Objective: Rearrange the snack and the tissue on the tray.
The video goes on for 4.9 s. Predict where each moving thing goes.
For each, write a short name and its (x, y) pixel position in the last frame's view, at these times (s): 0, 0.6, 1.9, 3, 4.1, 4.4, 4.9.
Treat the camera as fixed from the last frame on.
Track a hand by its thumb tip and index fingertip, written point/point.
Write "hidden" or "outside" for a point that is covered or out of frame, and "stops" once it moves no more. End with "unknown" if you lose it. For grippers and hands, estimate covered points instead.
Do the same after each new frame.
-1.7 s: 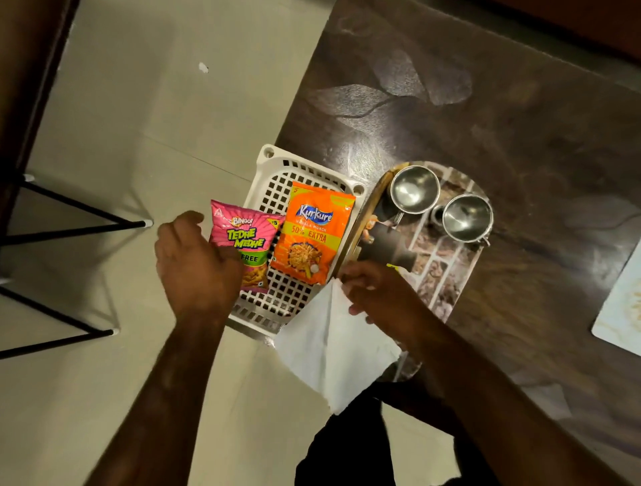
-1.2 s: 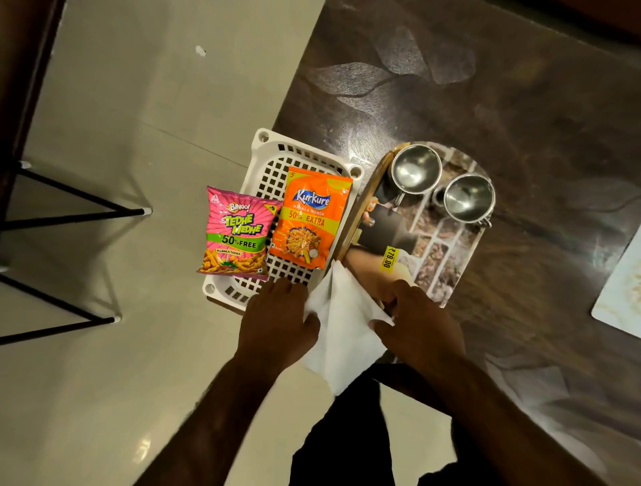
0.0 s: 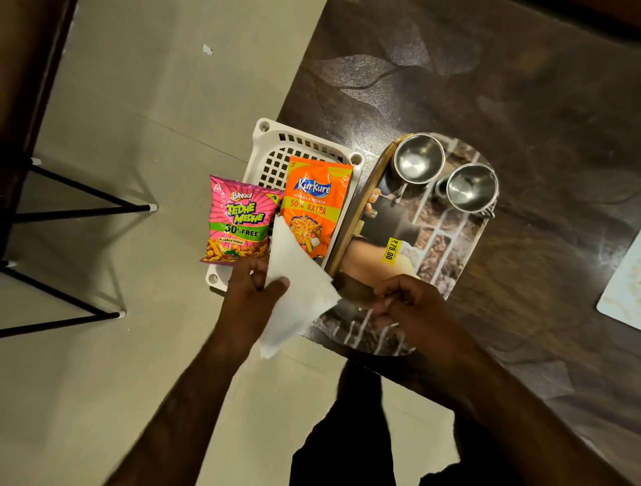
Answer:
white folded tissue: (295, 286) (292, 251) (292, 251) (383, 285) (402, 297) (404, 335) (381, 318)
left hand: (287, 282)/(270, 272) (410, 202)/(403, 152) (235, 254)/(233, 237) (390, 299)/(385, 267) (396, 340)/(399, 310) (376, 337)/(378, 319) (355, 287)/(353, 268)
right hand: (394, 309)/(372, 299) (463, 220)/(488, 152) (397, 290)/(385, 278) (424, 253)/(400, 249) (450, 279)/(420, 266) (419, 331)/(412, 309) (393, 333)/(390, 331)

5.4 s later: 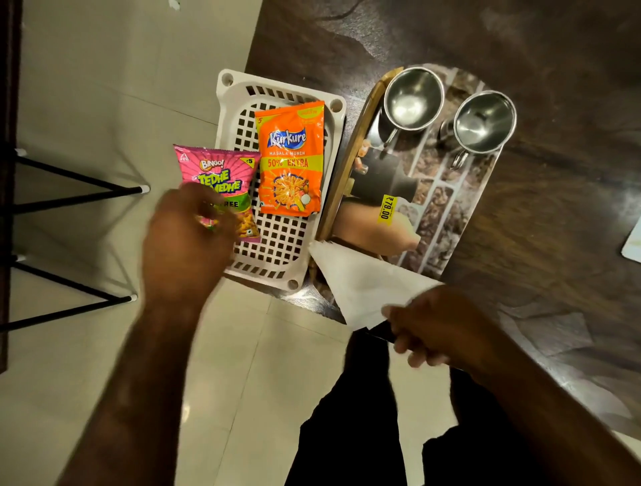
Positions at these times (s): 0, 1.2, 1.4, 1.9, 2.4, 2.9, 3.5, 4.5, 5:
white folded tissue: (365, 284) (374, 289) stops
pink Tedhe Medhe snack packet: (220, 185) (371, 200) (379, 196) (384, 195) (371, 198) (371, 198) (371, 198) (371, 198) (386, 200)
orange Kurkure snack packet: (290, 159) (453, 222) (453, 217) (442, 220) (441, 220) (443, 222) (442, 224) (439, 225) (452, 242)
oval printed serving tray: (406, 194) (406, 194) (406, 194) (406, 194) (406, 194) (406, 194) (406, 194) (406, 194) (426, 207)
steel cup with handle: (414, 99) (414, 99) (414, 99) (414, 99) (414, 99) (414, 99) (414, 99) (414, 99) (452, 109)
steel cup with handle: (484, 122) (484, 122) (484, 122) (484, 122) (484, 122) (484, 122) (484, 122) (484, 122) (520, 145)
white plastic basket: (266, 181) (266, 181) (266, 181) (266, 181) (266, 181) (272, 191) (271, 200) stops
left hand: (233, 212)/(220, 201) (368, 190)/(351, 173) (379, 189)/(361, 175) (387, 186)/(354, 164) (215, 241)/(191, 205) (222, 246)/(212, 207) (219, 253)/(215, 219) (368, 330)/(362, 311) (369, 332)/(350, 301)
right hand: (379, 309)/(391, 334) (449, 211)/(453, 202) (445, 204)/(454, 191) (436, 230)/(462, 202) (441, 238)/(446, 226) (445, 238)/(454, 227) (442, 241)/(451, 226) (433, 22)/(429, 52) (470, 54)/(455, 78)

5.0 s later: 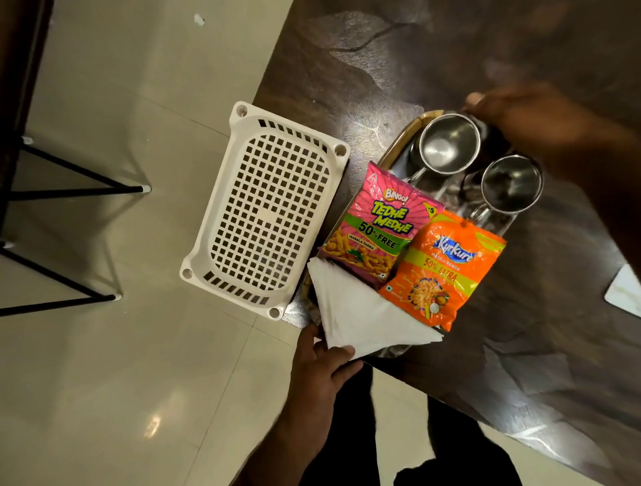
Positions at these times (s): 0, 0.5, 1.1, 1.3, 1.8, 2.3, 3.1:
white folded tissue: (364, 316) (402, 345) (638, 324) outside outside outside outside
pink Tedhe Medhe snack packet: (381, 223) (493, 258) outside outside outside outside outside
orange Kurkure snack packet: (442, 271) (527, 351) outside outside outside outside outside
oval printed serving tray: (418, 233) (513, 296) outside outside outside outside outside
steel cup with handle: (449, 144) outside outside outside outside outside outside
steel cup with handle: (511, 184) outside outside outside outside outside outside
left hand: (353, 354)/(336, 321) (394, 384)/(384, 328) outside outside outside outside outside
right hand: (469, 96)/(454, 117) outside outside outside outside outside outside

